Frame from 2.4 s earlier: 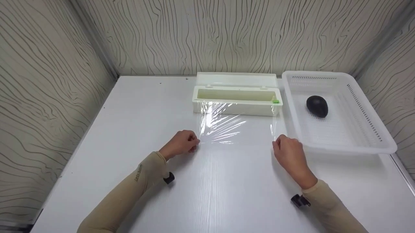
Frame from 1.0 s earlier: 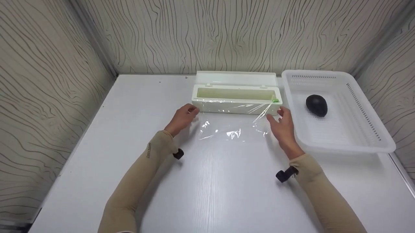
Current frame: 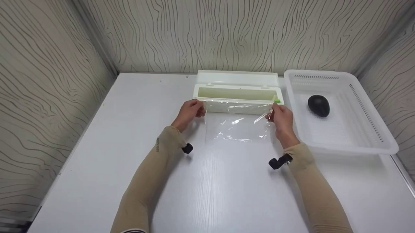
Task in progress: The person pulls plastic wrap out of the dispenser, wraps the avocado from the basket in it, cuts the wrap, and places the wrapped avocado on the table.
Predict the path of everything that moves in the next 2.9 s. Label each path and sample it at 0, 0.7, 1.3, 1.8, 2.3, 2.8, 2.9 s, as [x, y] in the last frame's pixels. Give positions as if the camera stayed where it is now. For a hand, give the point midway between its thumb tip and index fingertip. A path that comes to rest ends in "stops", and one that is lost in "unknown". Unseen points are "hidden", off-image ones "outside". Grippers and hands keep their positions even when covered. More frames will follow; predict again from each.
clear plastic wrap sheet: [237, 120] [237, 120] [236, 112] [238, 101] [238, 96] stops
left hand: [209, 111] [210, 111] [209, 100] [210, 93] [211, 83] stops
right hand: [277, 112] [277, 112] [278, 104] [279, 96] [282, 88] [286, 87] [286, 86]

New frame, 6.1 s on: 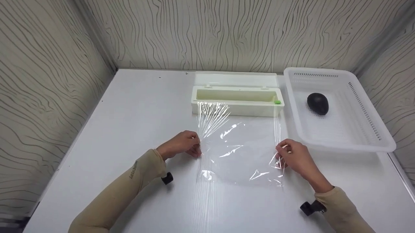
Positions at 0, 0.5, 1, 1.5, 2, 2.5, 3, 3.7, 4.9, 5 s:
left hand: [204, 150] [201, 130] [204, 104] [201, 103] [199, 100] [200, 100] [200, 100] [202, 119] [203, 144] [203, 145]
right hand: [281, 154] [283, 144] [283, 130] [280, 127] [278, 120] [277, 111] [280, 111] [273, 121] [268, 136] [266, 142]

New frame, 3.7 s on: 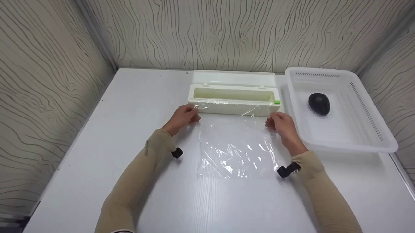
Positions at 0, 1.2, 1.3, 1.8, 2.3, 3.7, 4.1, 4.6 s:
clear plastic wrap sheet: [236, 140] [236, 138] [236, 139] [235, 141] [234, 142] [234, 127] [234, 123] [233, 120]
left hand: [203, 119] [204, 144] [203, 145] [205, 149] [202, 149] [206, 99] [206, 95] [205, 90]
right hand: [274, 121] [269, 136] [267, 142] [271, 147] [272, 145] [273, 105] [275, 101] [277, 97]

